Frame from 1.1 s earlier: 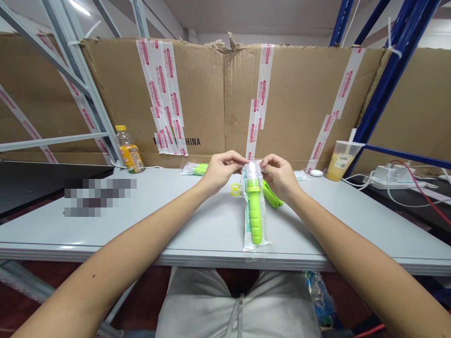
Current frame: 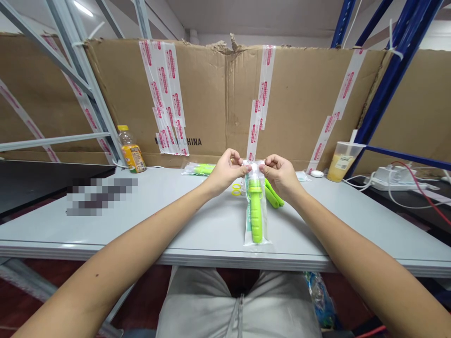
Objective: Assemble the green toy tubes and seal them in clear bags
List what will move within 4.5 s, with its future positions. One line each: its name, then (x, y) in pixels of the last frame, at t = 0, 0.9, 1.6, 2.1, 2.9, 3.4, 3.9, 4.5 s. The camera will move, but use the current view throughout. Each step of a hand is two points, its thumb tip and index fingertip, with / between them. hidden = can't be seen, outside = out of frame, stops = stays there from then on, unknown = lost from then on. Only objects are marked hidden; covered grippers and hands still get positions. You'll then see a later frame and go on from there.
green toy tube in clear bag: (255, 207) (226, 162) (208, 166) stops
green toy tube: (276, 195) (276, 195) (276, 195) (276, 195) (276, 192) (276, 192) (281, 177) (270, 173)
yellow ring: (236, 193) (236, 193) (236, 193) (236, 193) (236, 193) (237, 194) (228, 188) (260, 161)
left hand: (254, 168)/(243, 164) (212, 141)/(211, 143) (194, 162)/(189, 162) (192, 162)/(189, 167) (237, 180)/(233, 181) (235, 198)/(234, 197) (225, 193)/(223, 195) (255, 171)/(256, 175)
right hand: (259, 167)/(268, 166) (262, 162)/(265, 168) (260, 167)/(264, 172) (264, 168)/(267, 171) (271, 187)/(273, 182) (270, 186)/(272, 183) (275, 173)/(273, 172) (266, 183)/(257, 169)

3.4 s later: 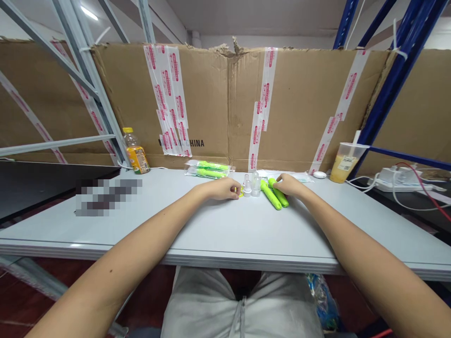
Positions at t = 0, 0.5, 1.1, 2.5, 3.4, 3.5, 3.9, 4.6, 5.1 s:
green toy tube: (279, 192) (286, 180) (273, 178) (275, 185) (265, 179) (265, 176) (265, 181) (282, 188) (286, 188)
yellow ring: (240, 194) (233, 191) (263, 167) (265, 176) (256, 169) (257, 166) (257, 171) (271, 169) (270, 171)
left hand: (238, 199)/(237, 198) (228, 193)/(226, 195) (259, 172)/(259, 176) (262, 183)/(261, 179) (253, 173)/(252, 174) (253, 172)/(252, 174) (254, 177)/(252, 183) (270, 174)/(267, 180) (269, 172)/(261, 182)
right hand: (273, 187)/(275, 184) (278, 174)/(276, 173) (270, 184)/(261, 170) (272, 189)/(268, 174) (261, 181)/(255, 166) (259, 181)/(254, 165) (261, 187)/(256, 170) (267, 180)/(266, 171) (276, 181)/(270, 168)

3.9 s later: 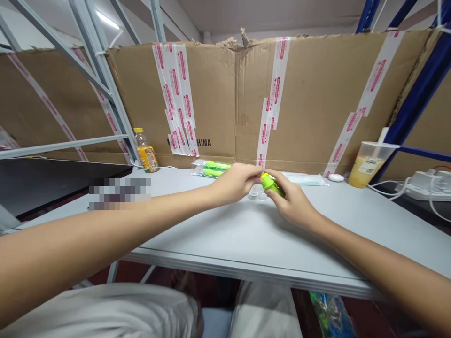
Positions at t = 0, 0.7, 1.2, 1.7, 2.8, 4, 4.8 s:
green toy tube: (273, 186) (291, 194) (295, 194) (282, 199) (283, 194) (284, 187) (287, 187)
yellow ring: (264, 175) (278, 172) (278, 174) hidden (278, 188) hidden (277, 182)
left hand: (261, 180)/(257, 186) (279, 177)/(274, 184) (277, 175)/(268, 186) (287, 183)/(275, 194) (283, 180)/(272, 189) (287, 191)/(290, 183) (257, 185)/(253, 182)
right hand: (268, 191)/(263, 173) (275, 184)/(274, 173) (285, 186)/(278, 171) (276, 201)/(271, 182) (277, 199)/(275, 184) (279, 193)/(283, 183) (283, 192)/(284, 185)

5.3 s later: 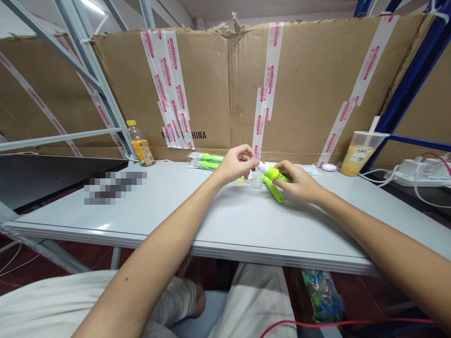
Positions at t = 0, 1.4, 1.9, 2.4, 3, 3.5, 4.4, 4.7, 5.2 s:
clear plastic cap: (257, 180) (252, 154) (256, 165) (258, 166) (258, 166) (257, 172) (255, 172) (256, 168) (258, 170)
left hand: (261, 164)/(255, 161) (245, 144)/(235, 148) (264, 163)/(251, 159) (261, 166)/(258, 166) (266, 170)/(263, 165) (268, 180)/(266, 169) (264, 159)/(251, 171) (267, 172)/(261, 168) (267, 176)/(263, 170)
right hand: (274, 182)/(276, 175) (275, 177)/(278, 170) (275, 179)/(272, 171) (277, 178)/(267, 164) (278, 178)/(268, 165) (277, 182)/(265, 168) (276, 180)/(263, 167) (278, 180)/(265, 165) (279, 179)/(268, 166)

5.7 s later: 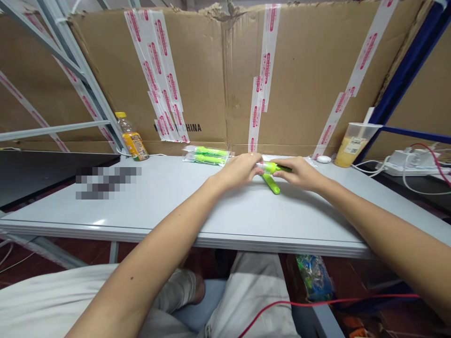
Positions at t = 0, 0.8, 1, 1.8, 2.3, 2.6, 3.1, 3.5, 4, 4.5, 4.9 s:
green toy tube: (278, 168) (273, 170) (274, 171) (276, 171) (269, 173) (272, 173) (266, 145) (259, 146) (259, 147) (249, 145) (248, 152)
clear plastic cap: (259, 166) hidden hidden hidden hidden hidden (239, 155) hidden hidden hidden hidden
clear plastic bag: (304, 161) (304, 161) (304, 161) (304, 161) (304, 161) (304, 161) (304, 161) (281, 164) (280, 164) (287, 155) (284, 157)
left hand: (262, 170)/(261, 167) (254, 165)/(257, 165) (255, 169)/(258, 166) (258, 168)/(263, 167) (259, 177)/(258, 175) (256, 173)/(259, 170) (253, 164)/(245, 156) (249, 161)/(239, 155) (250, 162)/(240, 156) (237, 158)/(234, 149) (240, 162)/(233, 152)
right hand: (274, 173)/(266, 165) (269, 175)/(275, 179) (268, 174)/(272, 179) (277, 178)/(275, 177) (275, 175)/(272, 171) (278, 180)/(274, 180) (296, 143)/(289, 143) (285, 170)/(282, 157) (287, 173)/(286, 162) (292, 165)/(290, 151) (287, 166)/(282, 151)

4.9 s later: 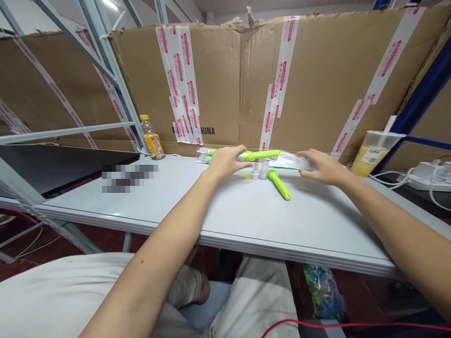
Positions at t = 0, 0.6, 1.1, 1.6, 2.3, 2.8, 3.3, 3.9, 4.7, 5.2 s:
green toy tube: (260, 155) (267, 162) (276, 159) (281, 163) (286, 161) (287, 160) (287, 159) (288, 161) (291, 163) (293, 166)
clear plastic cap: hidden hidden (254, 158) (254, 155) (261, 155) (262, 156) (263, 155) (265, 156) (271, 158) (275, 163)
left hand: (252, 164)/(245, 154) (253, 168)/(252, 157) (255, 164)/(255, 155) (261, 161)/(256, 152) (262, 159)/(262, 150) (263, 161)/(261, 153) (262, 160)/(262, 153) (262, 160)/(262, 154) (265, 153)/(262, 149) (272, 161)/(270, 159)
right hand: (299, 171)/(294, 156) (296, 173)/(289, 157) (288, 175)/(282, 154) (288, 173)/(283, 158) (288, 171)/(290, 160) (289, 169)/(290, 157) (289, 168)/(290, 157) (289, 168)/(290, 156) (286, 169)/(286, 158) (283, 171)/(282, 161)

